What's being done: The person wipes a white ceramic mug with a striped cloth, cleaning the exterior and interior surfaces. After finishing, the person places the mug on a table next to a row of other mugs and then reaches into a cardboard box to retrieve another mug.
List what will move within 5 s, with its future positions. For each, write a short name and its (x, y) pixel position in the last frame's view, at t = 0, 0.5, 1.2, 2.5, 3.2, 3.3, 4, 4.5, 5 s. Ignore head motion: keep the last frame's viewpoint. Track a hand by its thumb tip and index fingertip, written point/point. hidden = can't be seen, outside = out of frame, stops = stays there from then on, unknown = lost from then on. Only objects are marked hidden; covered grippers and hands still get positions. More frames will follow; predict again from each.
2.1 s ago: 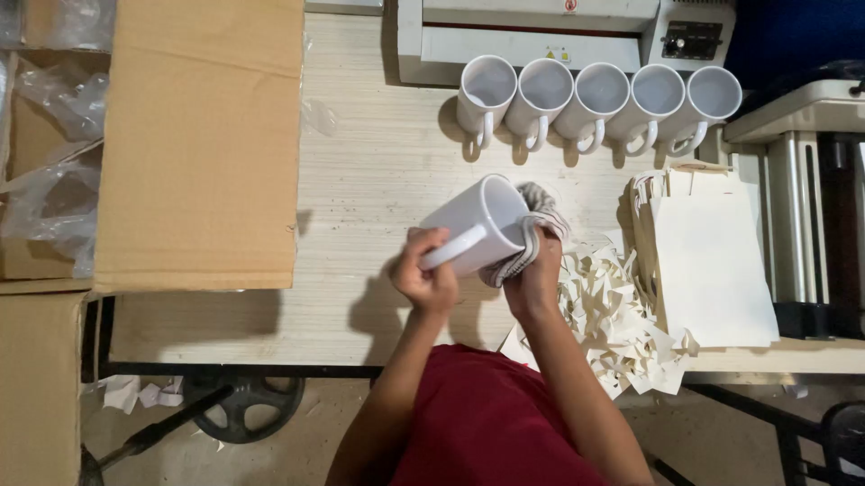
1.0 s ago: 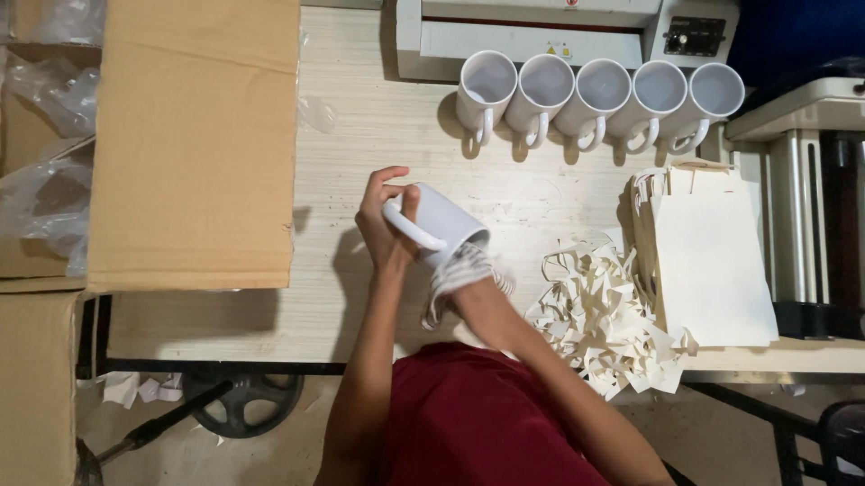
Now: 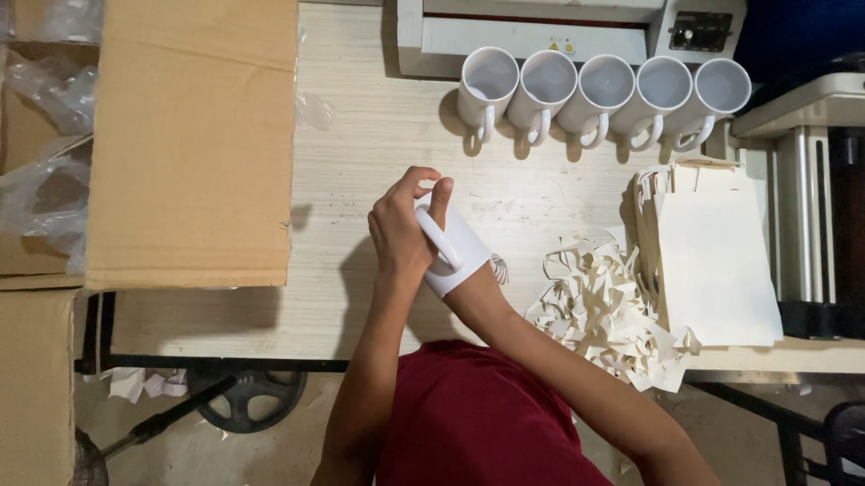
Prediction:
white ceramic mug: (449, 246) (449, 241) (441, 228) (457, 255) (471, 269) (475, 270) (511, 236) (465, 225) (434, 246)
striped cloth: (497, 270) (452, 306) (502, 294) (517, 250) (498, 308) (489, 322) (560, 223) (508, 255) (576, 222)
left hand: (452, 175)/(436, 178) (442, 164)/(429, 171) (355, 174)/(411, 178) (376, 193)/(451, 181) (437, 223)/(448, 157) (461, 222)/(459, 163) (512, 280)/(466, 216) (434, 234)/(464, 245) (436, 260)/(406, 248)
right hand: (420, 253)/(423, 230) (415, 238)/(419, 236) (543, 264)/(513, 268) (504, 275)/(504, 257) (518, 249)/(472, 249) (522, 250)/(476, 248) (581, 231)/(552, 221) (496, 294)/(487, 299) (589, 270)/(567, 240)

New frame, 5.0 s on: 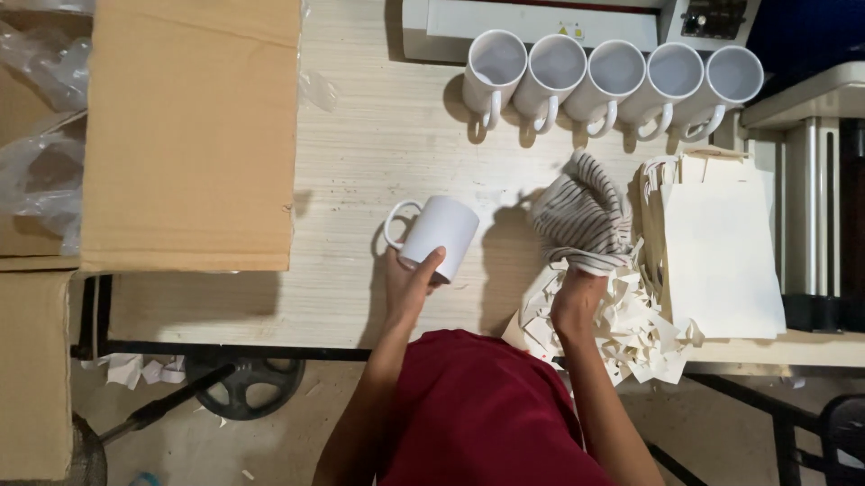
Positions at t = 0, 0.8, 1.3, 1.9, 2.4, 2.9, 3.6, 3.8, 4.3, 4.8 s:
white ceramic mug: (439, 238) (453, 209) (463, 203) (468, 207) (460, 209) (457, 211) (468, 225) (473, 228) (478, 235) (481, 239)
striped cloth: (584, 216) (506, 244) (516, 234) (520, 212) (514, 215) (519, 216) (522, 214) (520, 223) (510, 186) (510, 187)
left hand: (441, 252)/(410, 239) (469, 231)/(434, 195) (477, 235)/(434, 177) (485, 241)/(456, 176) (474, 251)/(444, 181) (472, 256)/(438, 186) (463, 271)/(457, 197) (465, 274)/(462, 201) (460, 277)/(460, 198) (458, 274)/(472, 201)
right hand: (596, 264)/(574, 234) (488, 246)/(486, 220) (497, 226)/(491, 204) (488, 218)/(486, 204) (481, 216)/(491, 192) (486, 209)/(494, 185) (497, 209)/(498, 199) (500, 201)/(511, 203) (499, 213)/(495, 200) (516, 224)/(507, 214)

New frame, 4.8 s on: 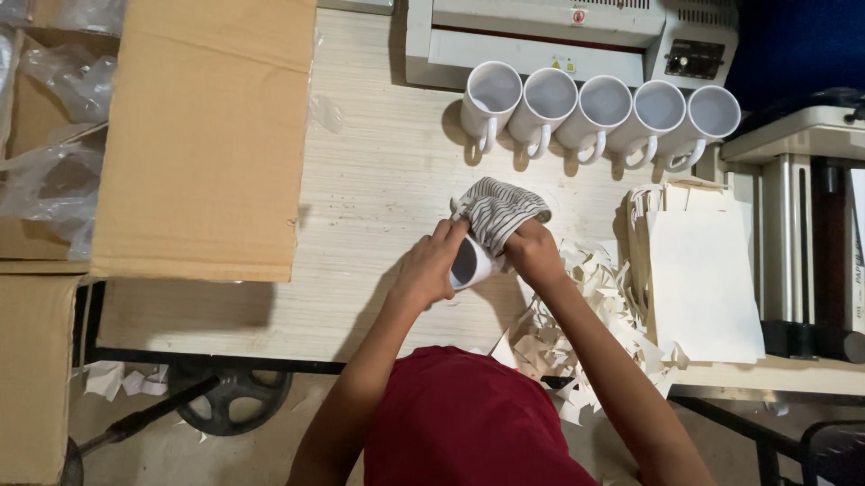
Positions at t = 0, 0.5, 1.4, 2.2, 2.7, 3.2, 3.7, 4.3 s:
white ceramic mug: (472, 261) (470, 261) (452, 246) (455, 246) (465, 250) (451, 246) (437, 236) (467, 251)
striped cloth: (500, 211) (508, 209) (504, 223) (496, 231) (508, 230) (496, 236) (477, 262) (486, 298)
left hand: (449, 294)/(464, 224) (456, 297)/(467, 231) (425, 250)/(421, 212) (413, 223)/(435, 218) (479, 247)/(441, 214) (461, 239)/(441, 216) (401, 215)/(437, 211) (451, 240)/(443, 209)
right hand: (506, 246)/(497, 236) (508, 243)/(509, 240) (480, 264)/(475, 262) (495, 229)/(485, 218) (479, 237)/(484, 213) (484, 241)/(483, 219) (464, 268)/(468, 250) (501, 236)/(470, 235)

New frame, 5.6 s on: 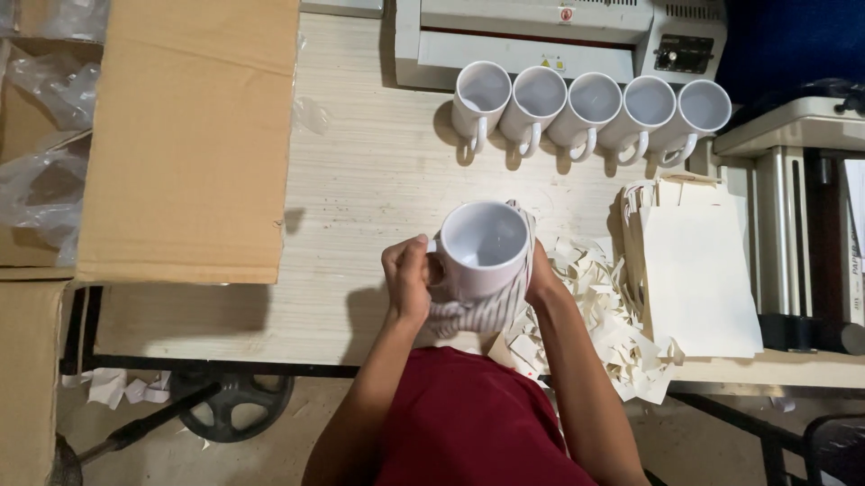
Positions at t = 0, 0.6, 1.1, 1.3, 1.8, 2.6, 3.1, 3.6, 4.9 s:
white ceramic mug: (484, 250) (471, 220) (486, 223) (481, 222) (501, 227) (479, 211) (480, 214) (475, 216) (486, 220)
striped cloth: (487, 306) (480, 302) (476, 281) (480, 277) (516, 277) (508, 267) (540, 226) (535, 241) (535, 258)
left hand: (420, 241)/(415, 274) (402, 224)/(416, 264) (422, 236)/(439, 274) (428, 237)/(443, 273) (460, 236)/(471, 273) (414, 219)/(425, 249) (430, 232)/(432, 259) (435, 236)/(426, 260) (421, 241)/(427, 279)
right hand: (517, 224)/(491, 227) (474, 272)/(466, 260) (465, 275)/(466, 252) (469, 277)/(469, 272) (545, 258)/(518, 235) (492, 268)/(478, 274) (518, 245)/(514, 243) (514, 262)/(505, 261) (491, 275)/(485, 280)

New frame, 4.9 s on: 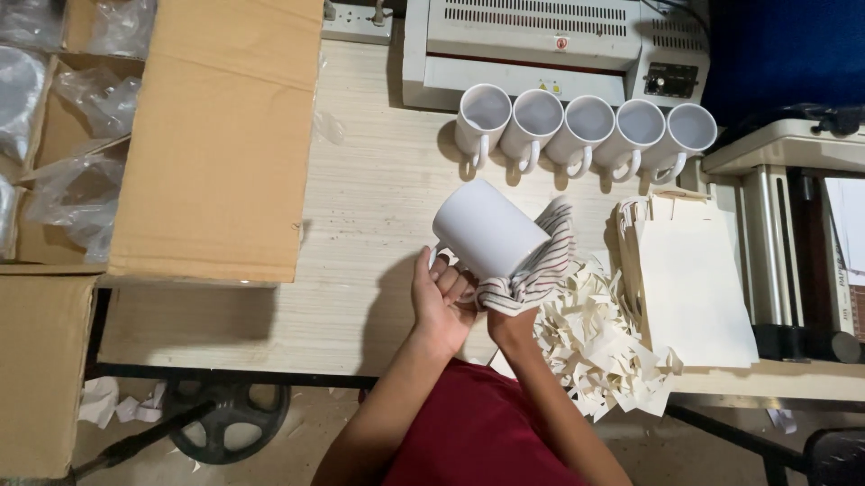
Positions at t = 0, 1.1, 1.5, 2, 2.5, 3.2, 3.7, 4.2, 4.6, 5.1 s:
white ceramic mug: (489, 229) (470, 262) (484, 267) (474, 250) (456, 281) (468, 259) (476, 263) (463, 260) (467, 265) (456, 259)
striped cloth: (535, 267) (529, 240) (507, 248) (486, 309) (485, 256) (523, 242) (456, 331) (529, 245) (529, 256) (450, 367)
left hand: (427, 249)/(433, 285) (471, 267)/(461, 289) (485, 281)/(460, 295) (409, 244)/(424, 239) (440, 223)/(455, 229) (438, 251)/(442, 215) (429, 264)/(441, 218) (434, 248)/(436, 227) (438, 260)/(431, 228) (414, 260)/(435, 217)
right hand: (493, 284)/(487, 289) (500, 243)/(505, 217) (484, 273)/(486, 241) (498, 268)/(487, 250) (470, 285)/(459, 257) (491, 266)/(502, 216) (493, 270)/(482, 260) (495, 260)/(494, 240) (490, 282)/(486, 278) (457, 290)/(433, 284)

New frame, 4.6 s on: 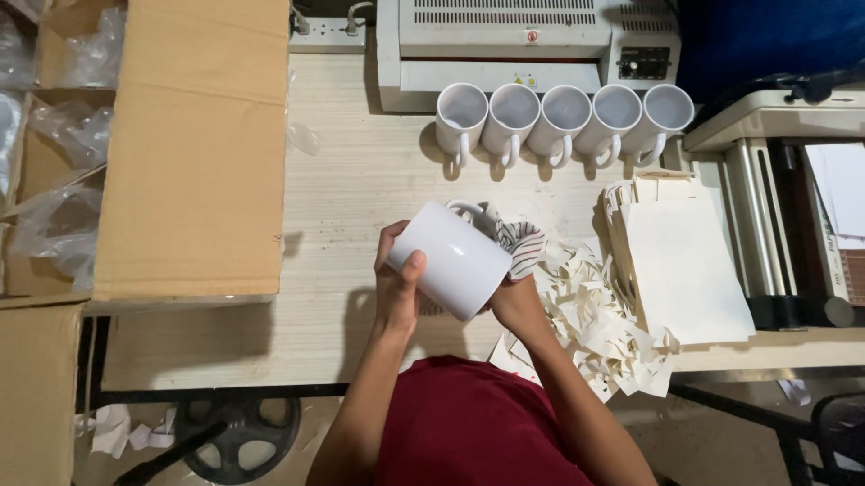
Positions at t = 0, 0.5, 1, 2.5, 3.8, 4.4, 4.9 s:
white ceramic mug: (451, 259) (440, 255) (440, 240) (456, 267) (443, 272) (440, 262) (444, 254)
striped cloth: (515, 246) (447, 363) (460, 356) (497, 312) (524, 283) (546, 273) (478, 293)
left hand: (420, 257)/(414, 227) (396, 259)/(418, 216) (386, 237)/(430, 232) (415, 253)/(453, 248) (400, 263)/(434, 271) (389, 250)/(427, 253) (406, 248)/(428, 247)
right hand: (479, 275)/(475, 272) (448, 286)/(423, 282) (494, 298)/(474, 305) (509, 366)/(492, 316) (483, 292)/(489, 259) (499, 314)/(500, 301) (425, 274)/(428, 247)

